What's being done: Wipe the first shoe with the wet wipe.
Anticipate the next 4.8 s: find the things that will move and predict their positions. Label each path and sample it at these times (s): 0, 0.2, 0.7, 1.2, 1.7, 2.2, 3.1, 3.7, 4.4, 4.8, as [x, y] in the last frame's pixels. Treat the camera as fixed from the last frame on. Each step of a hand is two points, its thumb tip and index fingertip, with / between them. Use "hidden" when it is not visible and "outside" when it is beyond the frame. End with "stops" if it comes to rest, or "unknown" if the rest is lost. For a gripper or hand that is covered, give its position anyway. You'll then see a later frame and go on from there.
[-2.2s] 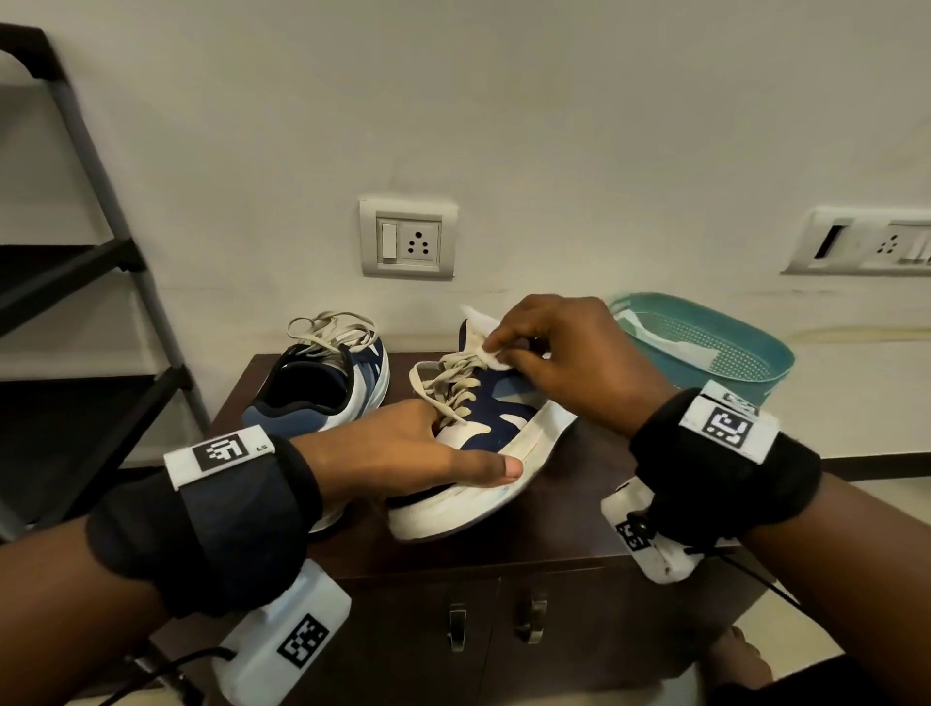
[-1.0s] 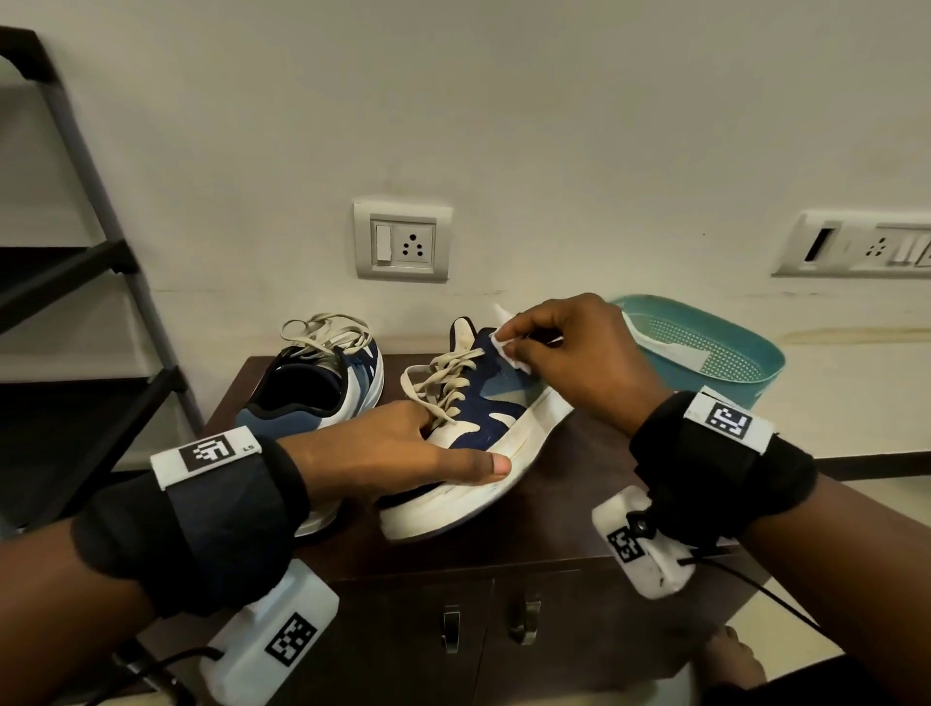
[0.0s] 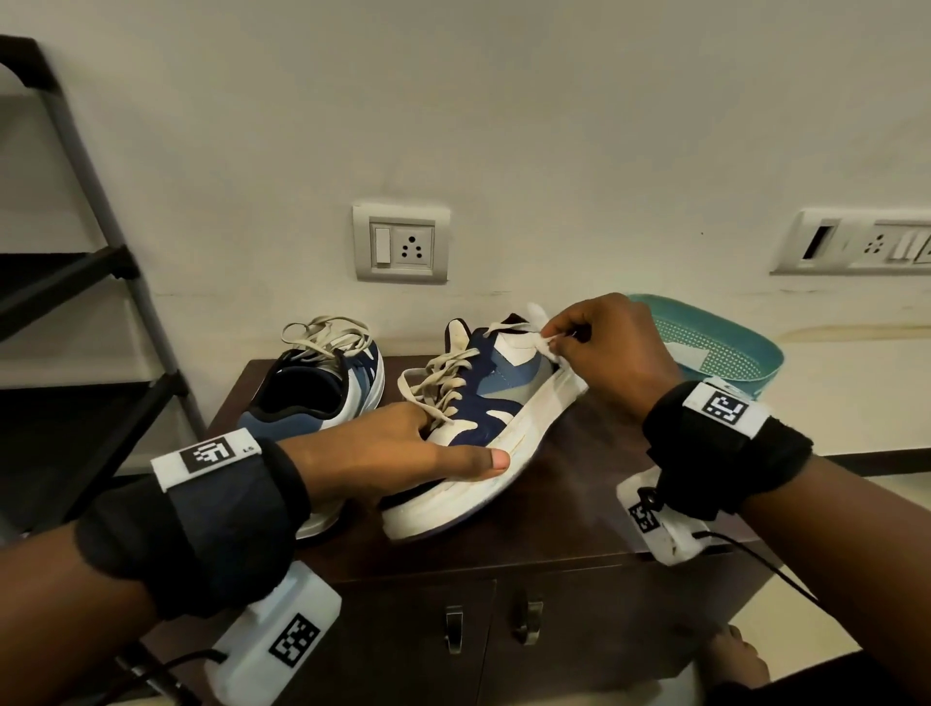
white wet wipe: [543, 335] [537, 339] [531, 361] [538, 331] [516, 354] [484, 379] [529, 383] [532, 345] [526, 377] [543, 353]
left hand: [501, 445]/[471, 449] [496, 444]/[468, 449] [500, 446]/[456, 460] [503, 450]/[466, 455] [503, 445]/[471, 456] [502, 445]/[469, 453] [491, 440]/[441, 460] [499, 441]/[457, 462] stops
right hand: [559, 340]/[542, 337] [551, 342]/[538, 336] [542, 367]/[528, 361] [553, 335]/[541, 329] [529, 358]/[519, 351] [503, 378]/[477, 378] [544, 382]/[524, 379] [550, 344]/[533, 342] [541, 385]/[523, 382] [566, 365]/[544, 361]

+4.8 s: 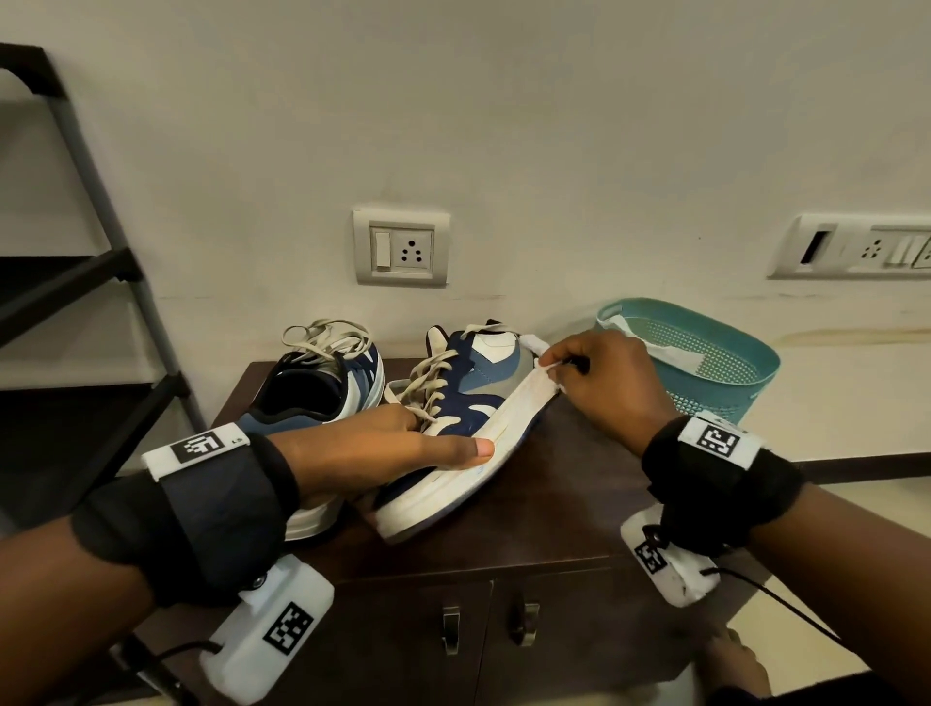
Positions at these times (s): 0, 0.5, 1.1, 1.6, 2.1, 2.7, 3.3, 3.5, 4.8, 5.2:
blue and white sneaker: [467, 418] [472, 417] [467, 414] [464, 415] [465, 414] [469, 417] [473, 419] [472, 418] [479, 440] [478, 436]
white wet wipe: [541, 357] [550, 347] [545, 363] [498, 409] [493, 409] [536, 355] [478, 333] [515, 325] [468, 338] [484, 332]
left hand: [489, 443]/[452, 463] [503, 446]/[455, 463] [491, 442]/[445, 470] [485, 440]/[441, 466] [488, 442]/[456, 464] [486, 443]/[445, 464] [509, 451]/[457, 473] [507, 449]/[455, 471] [514, 468]/[479, 459] [511, 470]/[483, 458]
right hand: [563, 368]/[542, 364] [578, 351]/[554, 349] [563, 383]/[543, 379] [514, 424]/[501, 418] [512, 421]/[496, 416] [552, 352]/[534, 349] [493, 339]/[476, 337] [524, 330]/[506, 328] [487, 348]/[462, 345] [502, 345]/[477, 342]

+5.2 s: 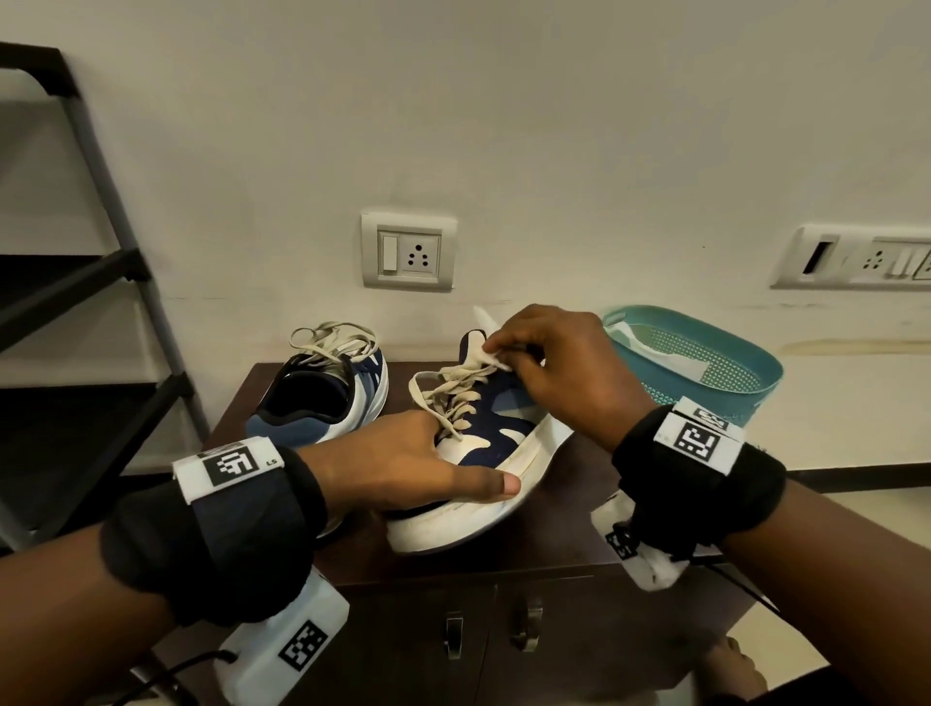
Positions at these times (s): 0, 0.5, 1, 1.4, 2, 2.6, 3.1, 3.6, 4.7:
blue and white sneaker: [484, 441] [483, 431] [478, 429] [478, 427] [477, 425] [542, 484] [569, 462] [589, 464] [551, 452]
white wet wipe: [490, 338] [523, 354] [497, 381] [529, 386] [508, 437] [655, 342] [662, 376] stops
left hand: [517, 475]/[489, 463] [511, 466]/[483, 458] [506, 457]/[468, 463] [504, 458]/[458, 471] [509, 464]/[461, 474] [497, 564]/[499, 457] [526, 387]/[547, 331] [578, 462]/[578, 459] [630, 499]/[569, 468]
right hand: [508, 351]/[483, 348] [535, 361]/[519, 357] [514, 394]/[497, 387] [539, 391]/[523, 385] [523, 448]/[510, 441] [667, 350]/[659, 341] [673, 389]/[665, 385] stops

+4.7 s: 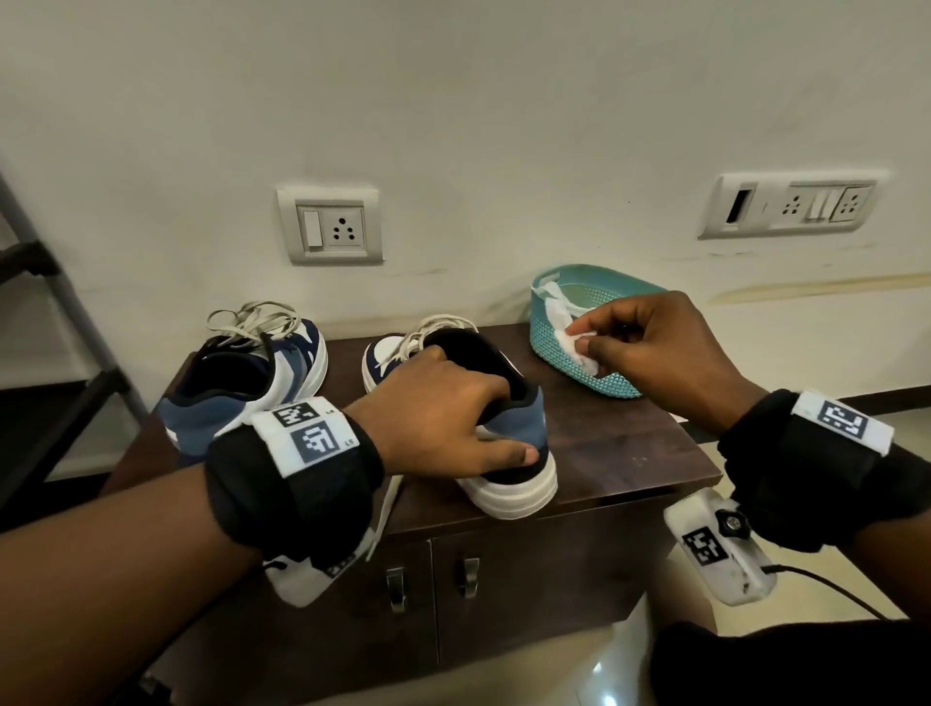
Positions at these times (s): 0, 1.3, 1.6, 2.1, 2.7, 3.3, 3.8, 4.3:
blue and white sneaker: [463, 408] [413, 348] [428, 368] [434, 375] [439, 370] stops
white wet wipe: [572, 335] [454, 320] [496, 365] [514, 402] [500, 371] [500, 368] [520, 375] [543, 393]
left hand: [538, 444]/[479, 421] [454, 331]/[468, 328] [478, 383]/[498, 373] [503, 370]/[526, 395] [504, 366]/[520, 382] [507, 367]/[525, 371] [510, 340]/[527, 369] [526, 349]/[526, 368]
right hand: [579, 342]/[569, 334] [473, 323]/[441, 302] [504, 372]/[489, 359] [522, 411]/[511, 396] [510, 381]/[499, 367] [510, 377]/[505, 367] [530, 386]/[526, 378] [555, 397]/[548, 384]

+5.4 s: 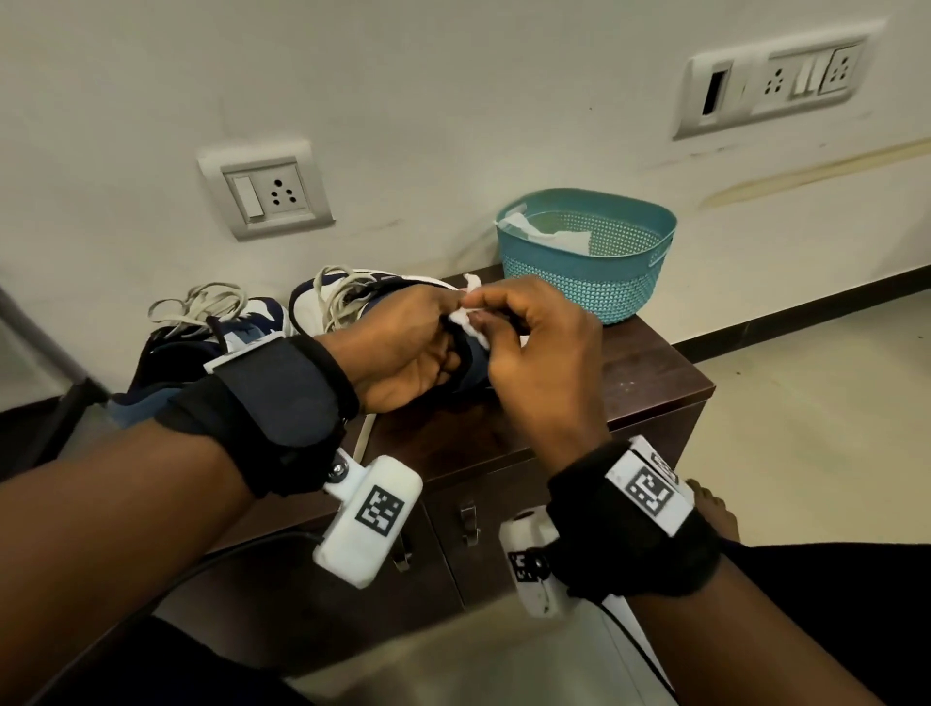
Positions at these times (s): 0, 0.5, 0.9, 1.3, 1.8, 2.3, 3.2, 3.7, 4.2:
blue and white sneaker: [404, 332] [410, 329] [411, 329] [408, 327] [395, 329] [388, 330] [399, 324] [426, 327] [426, 346]
white wet wipe: [467, 313] [440, 419] [435, 418] [494, 354] [497, 327] [501, 342] [510, 351] [522, 359] [511, 350]
left hand: [465, 306]/[480, 323] [474, 292]/[488, 320] [472, 288]/[489, 319] [477, 287]/[504, 329] [480, 364]/[498, 363] [479, 368]/[456, 356] [491, 345]/[499, 359] [523, 323]/[484, 340] [519, 298]/[491, 315]
right hand: [483, 314]/[471, 302] [468, 425]/[451, 420] [468, 415]/[455, 408] [503, 366]/[500, 344] [508, 323]/[499, 309] [519, 345]/[500, 334] [526, 365]/[514, 351] [536, 363]/[537, 347] [518, 368]/[512, 348]

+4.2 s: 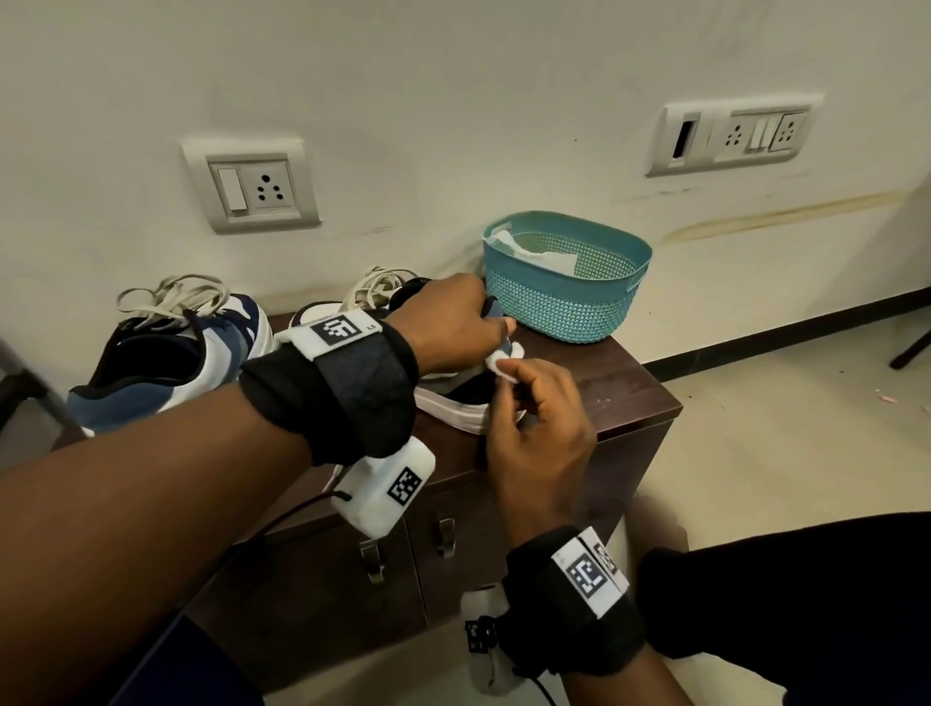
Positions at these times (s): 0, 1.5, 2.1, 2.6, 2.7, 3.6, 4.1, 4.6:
blue and white sneaker: [417, 354] [410, 354] [408, 357] [413, 361] [418, 371] [381, 376] [379, 376] [374, 374]
white wet wipe: [502, 362] [445, 431] [512, 386] [526, 390] [531, 385] [460, 422] [459, 392] [415, 428]
left hand: [510, 313]/[485, 327] [512, 316]/[479, 329] [511, 316]/[475, 329] [508, 332]/[473, 349] [497, 352]/[468, 373] [426, 359]/[400, 374] [424, 359]/[399, 376] [423, 348]/[386, 364]
right hand: [507, 380]/[503, 360] [475, 451]/[452, 433] [530, 410]/[515, 388] [545, 385]/[539, 370] [548, 382]/[543, 367] [463, 426]/[455, 411] [463, 396]/[450, 384] [429, 448]/[416, 429]

